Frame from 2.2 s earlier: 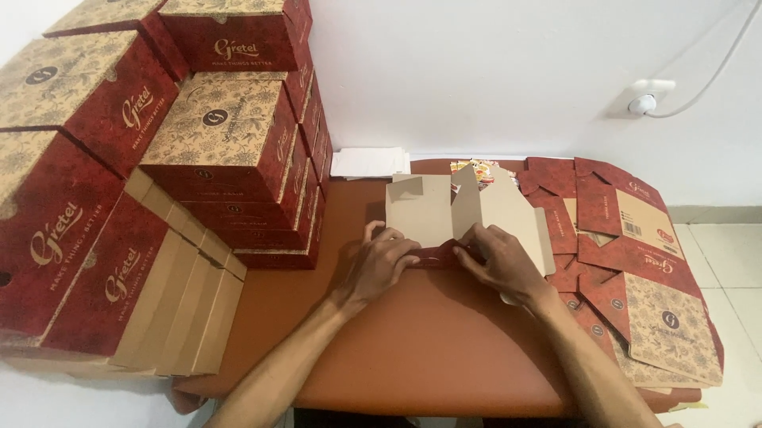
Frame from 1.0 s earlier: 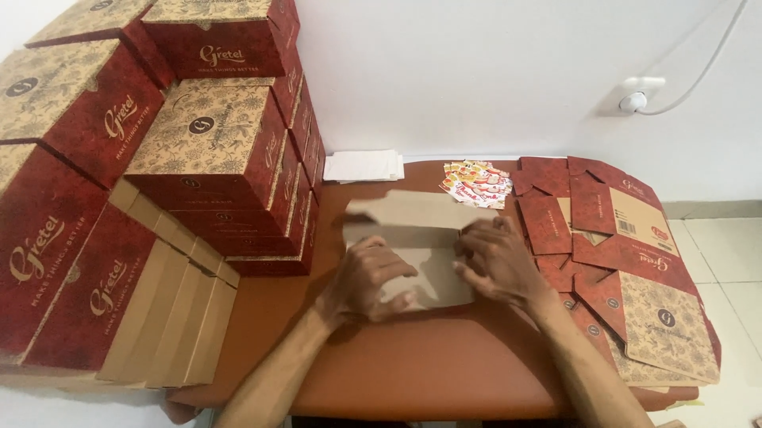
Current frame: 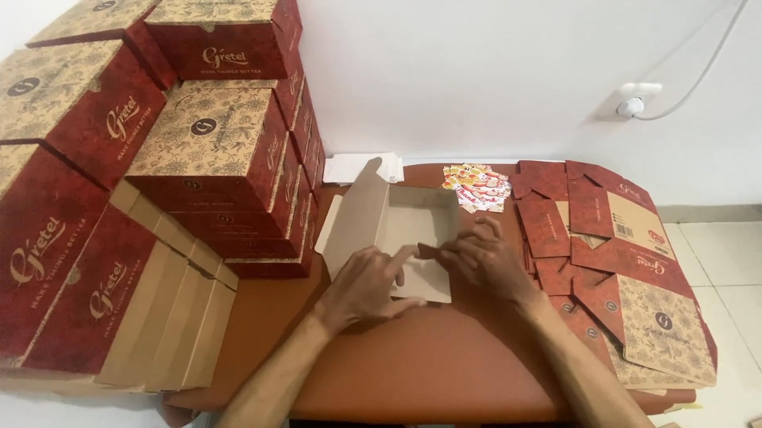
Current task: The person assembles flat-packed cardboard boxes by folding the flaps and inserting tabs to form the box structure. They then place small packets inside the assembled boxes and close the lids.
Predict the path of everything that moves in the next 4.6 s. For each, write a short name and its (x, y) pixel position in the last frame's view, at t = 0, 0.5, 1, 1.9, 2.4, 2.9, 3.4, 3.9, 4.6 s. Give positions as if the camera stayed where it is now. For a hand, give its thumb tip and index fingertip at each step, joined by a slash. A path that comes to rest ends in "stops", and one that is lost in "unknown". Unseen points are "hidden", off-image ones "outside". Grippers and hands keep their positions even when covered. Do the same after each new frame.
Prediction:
red and tan floral cardboard box: (402, 235) (401, 223) (403, 227) (414, 218) (401, 228) (404, 231) (428, 263) (433, 278) (433, 281)
left hand: (424, 305)/(420, 257) (393, 252)/(397, 244) (407, 258)/(411, 238) (406, 276)/(404, 268) (410, 256)/(398, 256) (408, 277)/(405, 272) (388, 293)/(396, 299) (390, 245)/(388, 233) (372, 242)/(351, 226)
right hand: (445, 251)/(446, 248) (480, 231)/(470, 235) (436, 255)/(447, 252) (446, 250)/(451, 243) (434, 264)/(441, 258) (422, 277)/(427, 268) (515, 210)/(492, 216) (479, 216)/(476, 209) (489, 232)/(485, 208)

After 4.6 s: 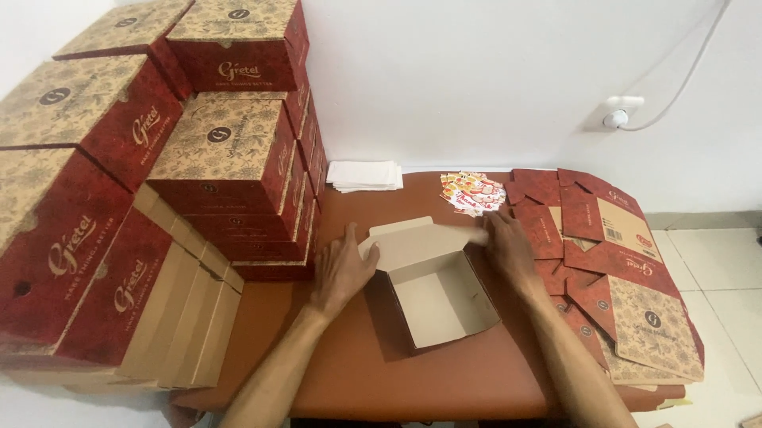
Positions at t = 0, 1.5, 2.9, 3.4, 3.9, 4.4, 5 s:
red and tan floral cardboard box: (433, 283) (425, 278) (424, 280) (419, 277) (419, 268) (417, 242) (418, 236)
colorful thank-you card: hidden (457, 200) (391, 328) (391, 328) (391, 328) hidden hidden
white paper packet: hidden hidden (363, 171) (381, 203) (409, 252) stops
left hand: (376, 244)/(355, 230) (365, 242)/(354, 227) (367, 240)/(356, 223) (358, 235)/(353, 218) (366, 221)/(366, 196) (370, 226)/(373, 211) (377, 245)/(382, 211)
right hand: (487, 236)/(482, 214) (459, 214)/(464, 180) (385, 177)/(386, 175) (451, 252)/(442, 248) (471, 242)/(482, 210) (466, 226)/(468, 214) (456, 241)/(456, 210)

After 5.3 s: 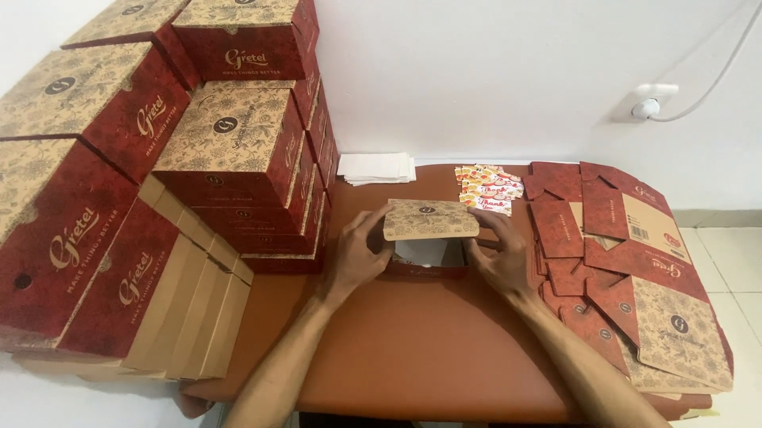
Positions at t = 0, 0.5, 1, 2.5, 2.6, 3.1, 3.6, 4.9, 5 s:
red and tan floral cardboard box: (429, 233) (429, 235) (433, 232) (450, 240) (451, 241) (449, 244) (421, 232) (410, 223) (410, 223)
left hand: (387, 247)/(392, 208) (382, 258)/(392, 216) (392, 252)/(414, 220) (424, 268)/(431, 240) (426, 268)/(431, 240) (424, 283)/(431, 235) (370, 231)/(381, 205) (428, 259)/(407, 202) (428, 260)/(406, 202)
right hand: (471, 238)/(471, 206) (468, 245)/(462, 223) (478, 244)/(463, 214) (483, 244)/(481, 219) (478, 252)/(482, 216) (469, 244)/(468, 226) (462, 260)/(452, 214) (453, 241)/(442, 231) (453, 240)/(442, 230)

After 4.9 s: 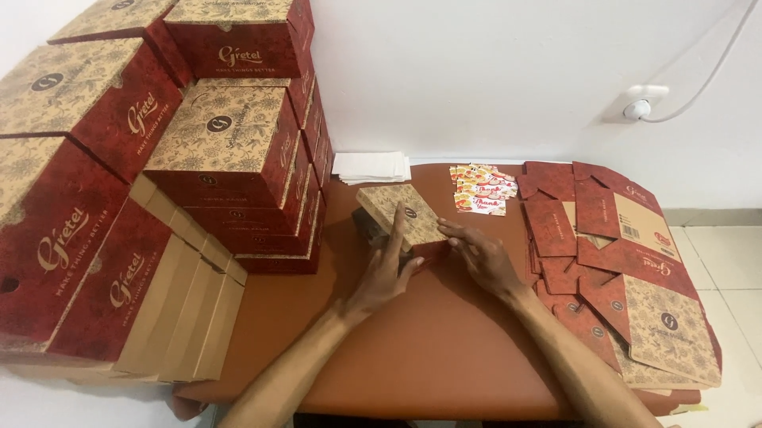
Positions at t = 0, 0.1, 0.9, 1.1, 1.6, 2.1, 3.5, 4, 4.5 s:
red and tan floral cardboard box: (405, 222) (405, 222) (407, 219) (407, 219) (407, 220) (406, 222) (433, 228) stops
left hand: (423, 259)/(403, 202) (423, 260)/(402, 202) (419, 258)/(390, 194) (416, 259)/(394, 194) (421, 261)/(378, 179) (412, 267)/(374, 189) (384, 225)/(398, 211) (396, 246)/(409, 236) (394, 247)/(407, 239)
right hand: (448, 240)/(437, 231) (448, 239)/(437, 229) (445, 248)/(434, 227) (444, 251)/(435, 227) (442, 245)/(434, 233) (441, 245)/(435, 234) (451, 263)/(442, 225) (461, 255)/(440, 234) (467, 243)/(446, 222)

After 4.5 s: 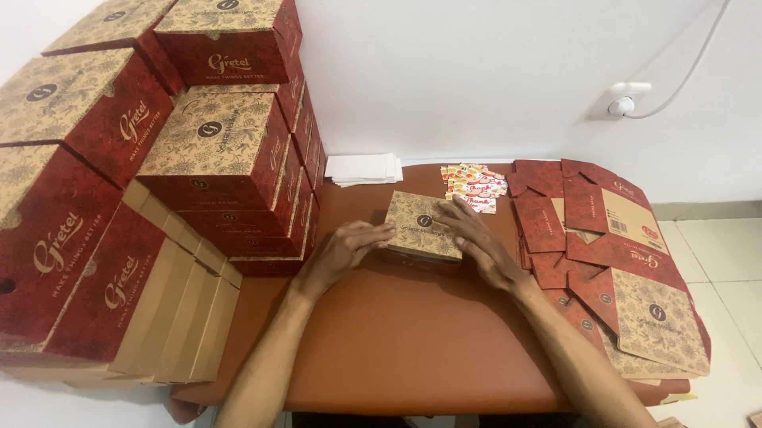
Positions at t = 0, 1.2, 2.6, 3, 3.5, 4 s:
red and tan floral cardboard box: (425, 229) (420, 219) (410, 217) (369, 170) (182, 98) (182, 98)
left hand: (386, 246)/(397, 238) (392, 259)/(396, 231) (411, 269)/(377, 203) (404, 243)/(315, 185) (297, 176)/(251, 143) (303, 186)/(290, 141)
right hand: (456, 240)/(436, 220) (453, 228)/(456, 210) (448, 231)/(443, 203) (471, 222)/(484, 182) (461, 227)/(464, 189) (456, 229)/(456, 192)

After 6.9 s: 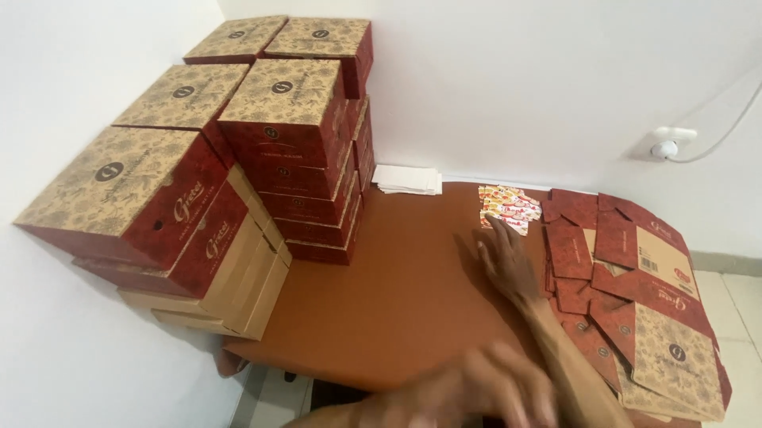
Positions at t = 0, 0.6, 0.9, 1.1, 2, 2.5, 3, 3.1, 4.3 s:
flat red and tan box blank: (644, 294) (644, 294) (644, 294) (648, 301) (644, 291) (642, 287) (616, 255) (599, 246) (467, 245)
left hand: (420, 401)/(507, 424) (415, 361)/(416, 345) (414, 360)/(416, 347) (417, 363)/(417, 349) (420, 345)/(419, 342) (419, 369)/(418, 351) (417, 362)/(418, 346) (418, 363)/(418, 345) (434, 250)/(408, 220)
right hand: (480, 246)/(486, 216) (501, 235)/(501, 217) (552, 246)/(584, 232) (557, 273)/(581, 271) (601, 256)/(607, 259) (607, 267)/(601, 258) (620, 259)/(613, 234) (610, 254)/(598, 230) (518, 253)/(538, 231)

